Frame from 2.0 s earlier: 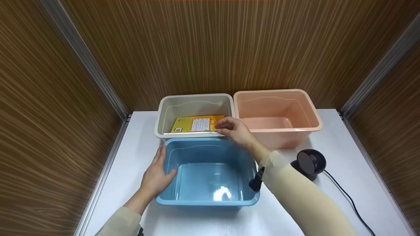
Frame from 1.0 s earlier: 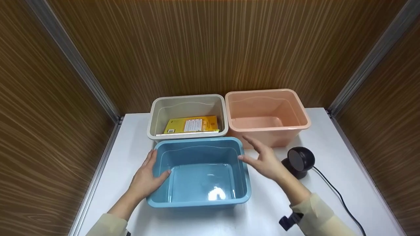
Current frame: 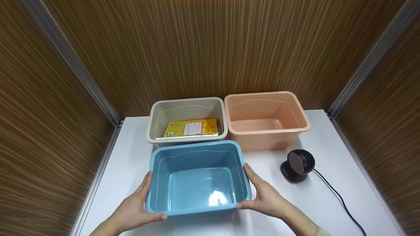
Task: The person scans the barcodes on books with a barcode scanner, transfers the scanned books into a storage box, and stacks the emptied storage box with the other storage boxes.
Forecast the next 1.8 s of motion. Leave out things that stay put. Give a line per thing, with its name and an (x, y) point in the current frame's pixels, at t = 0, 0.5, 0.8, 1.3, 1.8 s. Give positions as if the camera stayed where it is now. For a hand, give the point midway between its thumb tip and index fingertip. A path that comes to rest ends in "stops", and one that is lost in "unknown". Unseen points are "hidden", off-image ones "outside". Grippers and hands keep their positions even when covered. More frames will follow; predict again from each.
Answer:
blue plastic storage box: (198, 179) (199, 180) (203, 177) (215, 168) (231, 147)
left hand: (163, 189) (164, 193) (166, 189) (173, 180) (181, 159)
right hand: (244, 182) (244, 186) (250, 181) (267, 170) (293, 155)

